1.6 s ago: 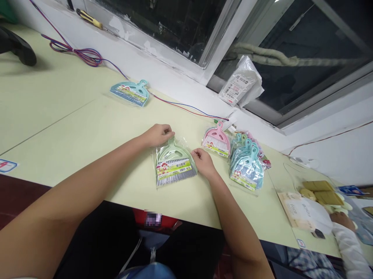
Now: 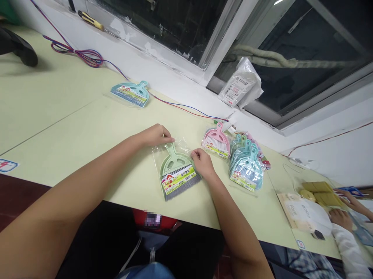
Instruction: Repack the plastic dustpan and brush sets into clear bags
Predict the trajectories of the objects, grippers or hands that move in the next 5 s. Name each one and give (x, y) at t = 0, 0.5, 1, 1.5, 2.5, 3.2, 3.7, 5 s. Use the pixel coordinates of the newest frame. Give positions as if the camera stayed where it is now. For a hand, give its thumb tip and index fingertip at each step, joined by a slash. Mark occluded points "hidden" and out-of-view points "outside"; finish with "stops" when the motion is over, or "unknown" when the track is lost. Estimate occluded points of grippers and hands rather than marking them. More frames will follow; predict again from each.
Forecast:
green dustpan and brush set: (178, 172) (178, 173) (178, 172) (180, 175) (179, 172) (184, 173) (184, 173) (193, 174)
clear plastic bag: (174, 161) (174, 162) (174, 161) (175, 161) (172, 156) (170, 148) (170, 149) (162, 136)
left hand: (174, 141)/(171, 144) (174, 142)/(170, 144) (174, 141)/(170, 145) (175, 142)/(171, 145) (175, 135)/(171, 137) (168, 128)/(164, 131) (169, 129)/(164, 132) (153, 118)/(150, 121)
right hand: (193, 152)/(192, 156) (193, 152)/(191, 156) (192, 152)/(191, 156) (195, 149)/(194, 151) (179, 161)/(180, 163) (180, 161)/(185, 164) (181, 160)/(185, 164) (186, 160)/(192, 165)

